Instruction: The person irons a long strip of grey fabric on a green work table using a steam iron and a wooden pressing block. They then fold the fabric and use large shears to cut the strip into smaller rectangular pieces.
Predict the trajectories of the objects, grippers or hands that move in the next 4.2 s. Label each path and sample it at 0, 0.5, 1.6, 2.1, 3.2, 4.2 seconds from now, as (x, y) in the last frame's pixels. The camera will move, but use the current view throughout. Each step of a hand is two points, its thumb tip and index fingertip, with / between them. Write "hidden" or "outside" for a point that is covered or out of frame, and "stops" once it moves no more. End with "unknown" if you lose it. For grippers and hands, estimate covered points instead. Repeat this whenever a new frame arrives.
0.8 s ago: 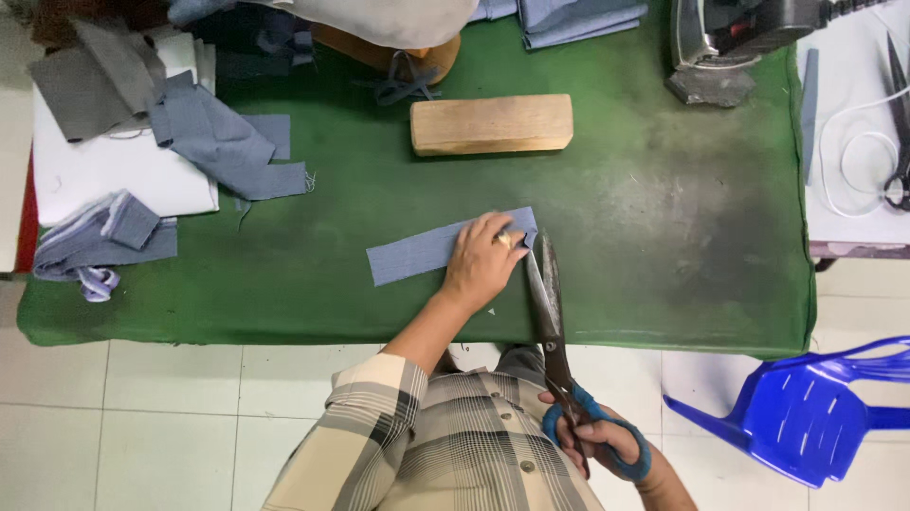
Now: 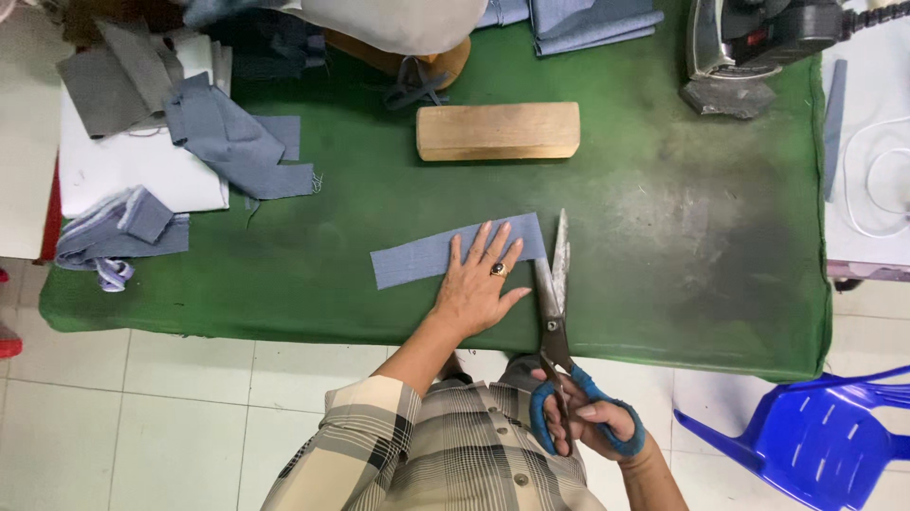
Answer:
large shears with blue handles: (557, 345) (565, 335) (654, 272) (652, 255) (619, 215) (619, 215)
rectangular blue-grey fabric strip: (456, 251) (456, 250) (457, 248) (489, 270) (436, 249) (440, 250)
left hand: (526, 290)/(520, 241) (528, 289)/(525, 240) (537, 258)/(536, 261) (547, 296)/(544, 305) (371, 225)/(355, 218) (371, 227)/(362, 233)
right hand: (577, 407)/(535, 372) (589, 385)/(551, 367) (681, 318)/(677, 315) (675, 303)/(683, 276) (509, 326)/(485, 277) (510, 330)/(484, 278)

